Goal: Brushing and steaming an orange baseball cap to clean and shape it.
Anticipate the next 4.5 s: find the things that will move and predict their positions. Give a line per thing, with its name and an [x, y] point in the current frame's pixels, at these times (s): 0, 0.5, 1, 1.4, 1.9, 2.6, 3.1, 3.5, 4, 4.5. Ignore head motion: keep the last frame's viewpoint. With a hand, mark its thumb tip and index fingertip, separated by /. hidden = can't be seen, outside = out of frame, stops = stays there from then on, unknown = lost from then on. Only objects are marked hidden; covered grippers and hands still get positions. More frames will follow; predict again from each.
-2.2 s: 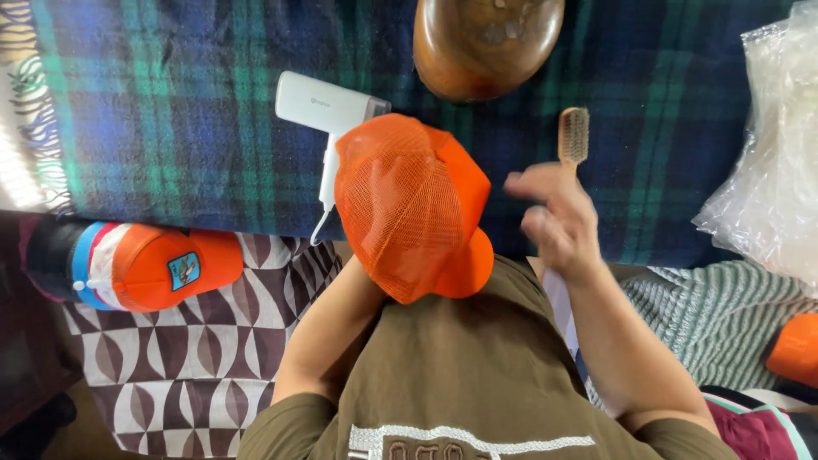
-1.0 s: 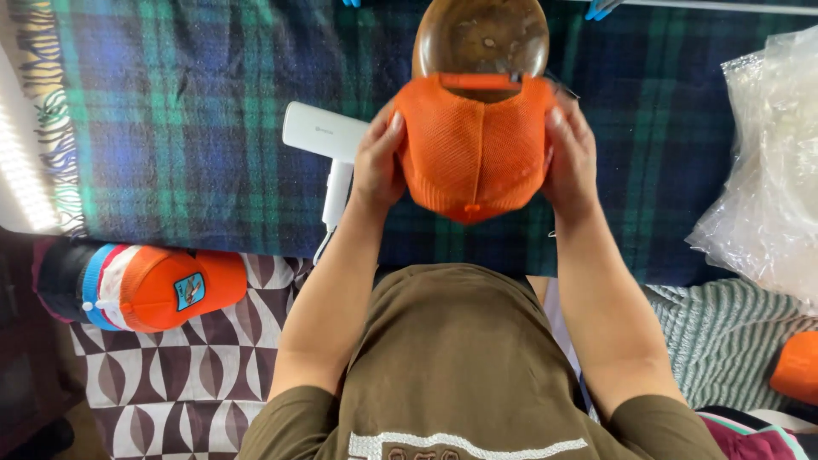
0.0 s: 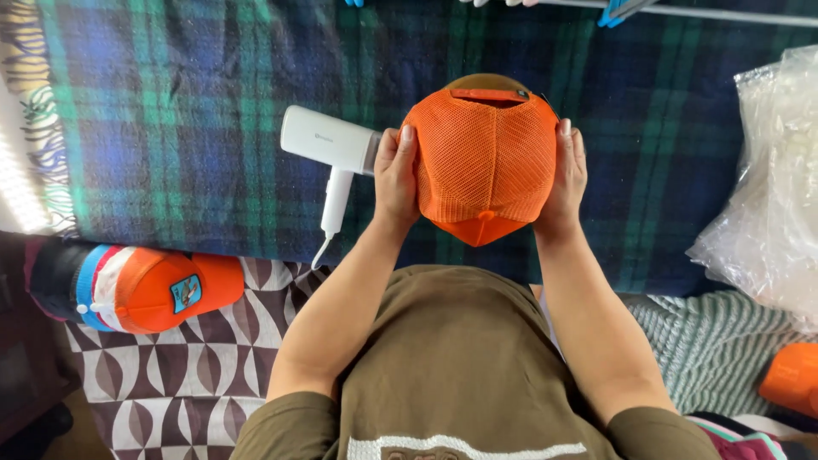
rounded wooden hat block: [487, 83] [474, 109] hidden hidden hidden hidden hidden hidden hidden hidden
left hand: [405, 130]/[410, 147] [420, 96]/[426, 103] [431, 80]/[428, 94] [446, 82]/[459, 77] [459, 61]/[467, 66] [411, 179]/[404, 158] [430, 125]/[428, 83] [459, 90]/[466, 78] [398, 110]/[403, 98] [411, 203]/[416, 198]
right hand: [567, 129]/[545, 140] [574, 109]/[559, 123] [575, 102]/[559, 119] [547, 114]/[531, 92] [561, 116]/[537, 95] [541, 115]/[530, 98] [556, 123]/[565, 81] [528, 99]/[508, 86] [586, 101]/[579, 80] [551, 203]/[557, 200]

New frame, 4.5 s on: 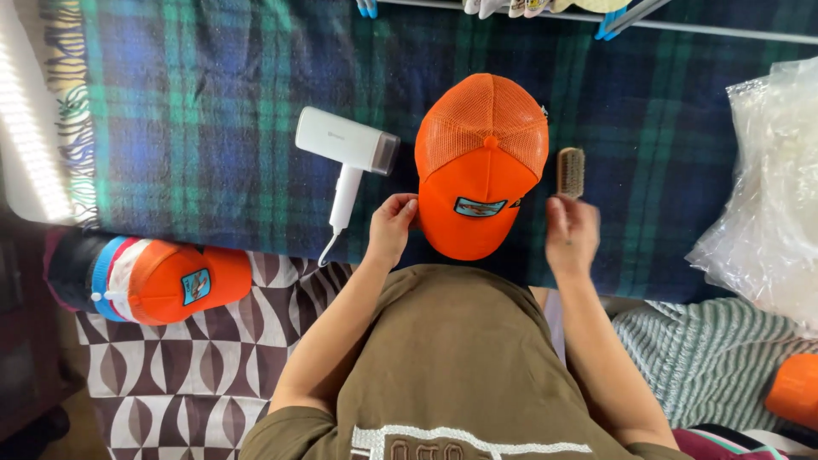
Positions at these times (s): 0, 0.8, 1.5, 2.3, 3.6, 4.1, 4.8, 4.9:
orange mesh baseball cap: [479, 164] [478, 163] [481, 161] [480, 163] [479, 144] [480, 126] [471, 155] [469, 159]
wooden bristle brush: [570, 179] [538, 123] [565, 93] [551, 116] [560, 117] [535, 141] [395, 136] [402, 160]
left hand: [416, 200]/[421, 196] [439, 147]/[437, 113] [465, 76]/[480, 74] [470, 78]/[485, 83] [493, 194]/[486, 155] [500, 157]/[508, 122] [391, 173]/[389, 151] [397, 180]/[393, 166]
right hand: [551, 203]/[556, 201] [560, 179]/[570, 143] [558, 134]/[555, 130] [574, 160]/[555, 129] [547, 184]/[563, 182] [561, 147]/[550, 137] [528, 115]/[534, 87] [526, 117]/[531, 91]

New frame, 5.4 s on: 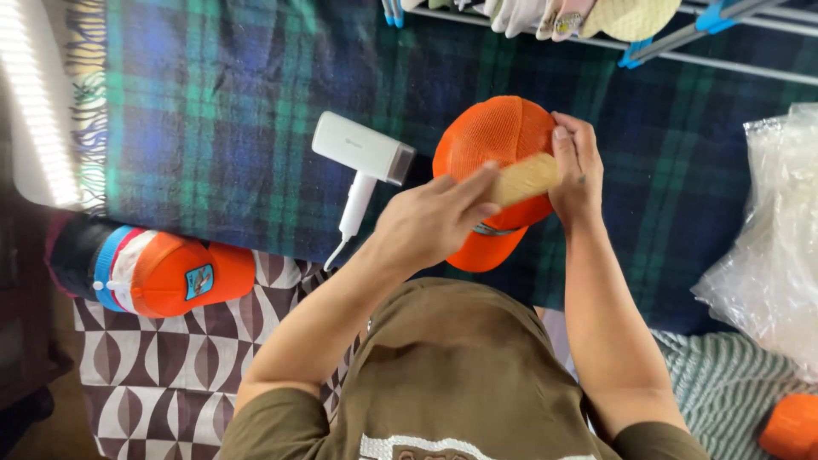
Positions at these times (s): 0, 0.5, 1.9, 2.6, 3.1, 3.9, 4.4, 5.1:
orange mesh baseball cap: [495, 156] [494, 182] [498, 178] [501, 176] [490, 181] [493, 182] [502, 184] [504, 191]
wooden bristle brush: [521, 181] [438, 96] [432, 275] [477, 268] [534, 191] [589, 146] [593, 102] [647, 107]
left hand: [492, 209]/[491, 159] [429, 104]/[417, 98] [392, 222]/[429, 217] [436, 217]/[444, 216] [431, 217]/[440, 217] [434, 216]/[441, 216] [474, 130]/[474, 109] [403, 172]/[390, 155]
right hand: [562, 128]/[556, 116] [566, 130]/[553, 119] [458, 302]/[463, 272] [490, 290]/[502, 277] [541, 231]/[557, 235] [596, 167]/[600, 191] [580, 135]/[576, 158] [627, 143]/[609, 151]

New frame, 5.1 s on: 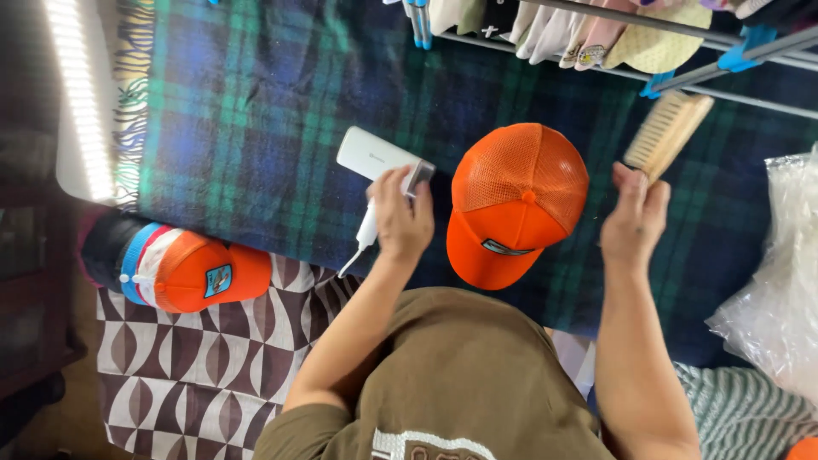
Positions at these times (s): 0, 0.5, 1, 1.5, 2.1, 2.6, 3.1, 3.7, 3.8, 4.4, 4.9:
wooden bristle brush: [665, 138] [652, 183] [643, 159] [650, 172] [663, 186] [585, 225] [637, 166] [630, 203] [633, 201] [563, 204] [642, 184]
white handheld garment steamer: [377, 160] [339, 162] [347, 120] [544, 160] [587, 171] [658, 105] [591, 109] [665, 134] [670, 129] [686, 105] [616, 127]
left hand: [421, 185]/[409, 168] [366, 196]/[361, 210] [352, 179]/[323, 110] [528, 176]/[504, 131] [557, 165]/[547, 129] [613, 89]/[618, 96] [559, 121]/[539, 82] [637, 138]/[635, 113] [635, 123]/[652, 110] [644, 99]/[645, 93] [562, 129]/[552, 124]
right hand: [642, 171]/[624, 178] [639, 211]/[625, 229] [628, 201]/[622, 224] [648, 214]/[635, 218] [662, 225]/[652, 221] [616, 265]/[620, 237] [644, 187]/[629, 187] [644, 230]/[632, 224] [646, 235]/[636, 229] [592, 248]/[596, 224] [652, 204]/[636, 207]

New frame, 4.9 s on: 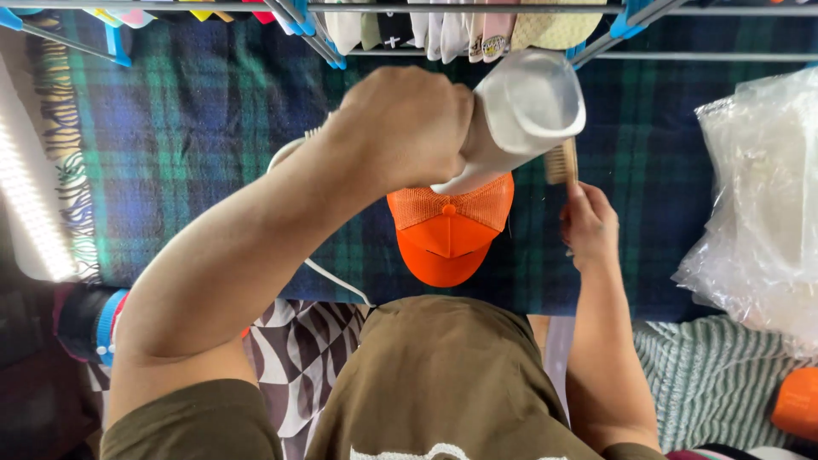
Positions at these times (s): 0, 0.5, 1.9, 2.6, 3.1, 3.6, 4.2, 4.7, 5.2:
wooden bristle brush: [562, 164] [562, 216] [578, 256] [486, 212] [558, 246] [565, 267] [505, 192] [554, 242] [566, 250]
white handheld garment steamer: [518, 118] [579, 113] [636, 199] [605, 108] [557, 198] [639, 204] [600, 90] [583, 193] [632, 185]
left hand: [438, 144]/[431, 139] [536, 124]/[546, 83] [567, 230]/[565, 216] [533, 113]/[537, 111] [476, 195]/[481, 192] [567, 226]/[569, 214] [520, 104]/[519, 106] [486, 192]/[494, 210] [566, 199]/[576, 186]
right hand: [574, 182]/[564, 186] [578, 248]/[572, 241] [579, 268]/[572, 264] [504, 257]/[499, 245] [566, 258]/[556, 264] [567, 270]/[557, 276] [515, 234]/[514, 225] [563, 257]/[553, 261] [574, 272]/[564, 272]

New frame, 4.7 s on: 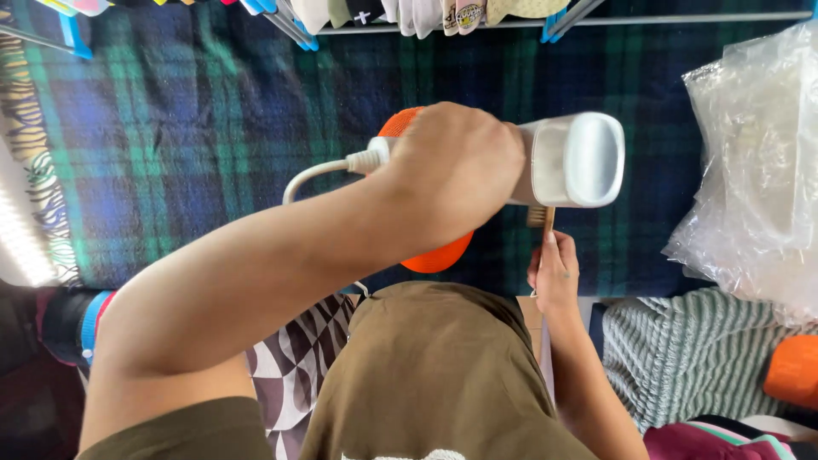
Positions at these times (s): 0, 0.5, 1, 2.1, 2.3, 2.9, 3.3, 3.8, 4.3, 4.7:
orange mesh baseball cap: [435, 252] [435, 252] [435, 252] [435, 252] [435, 252] [435, 252] [403, 197] [432, 199] [422, 185] [405, 186]
wooden bristle brush: [543, 217] [556, 226] [472, 149] [533, 138] [532, 146] [525, 150] [438, 65] [435, 66] [433, 66] [422, 135]
white handheld garment steamer: [565, 160] [621, 153] [476, 18] [432, 61] [398, 118] [429, 105] [324, 134] [420, 78] [305, 94] [297, 135]
left hand: [463, 164]/[473, 182] [552, 170]/[563, 157] [432, 77]/[378, 20] [395, 129]/[372, 101] [362, 171]/[334, 144] [391, 158]/[366, 128] [327, 193]/[291, 179] [399, 141]/[365, 115] [290, 139]/[291, 139] [299, 166]/[301, 167]
right hand: [552, 233]/[542, 237] [565, 248]/[554, 248] [504, 184]/[501, 169] [547, 180]/[543, 176] [546, 185]/[543, 179] [536, 184]/[534, 176] [463, 108]/[467, 103] [485, 106]/[505, 107] [458, 99]/[467, 99] [472, 158]/[467, 128]

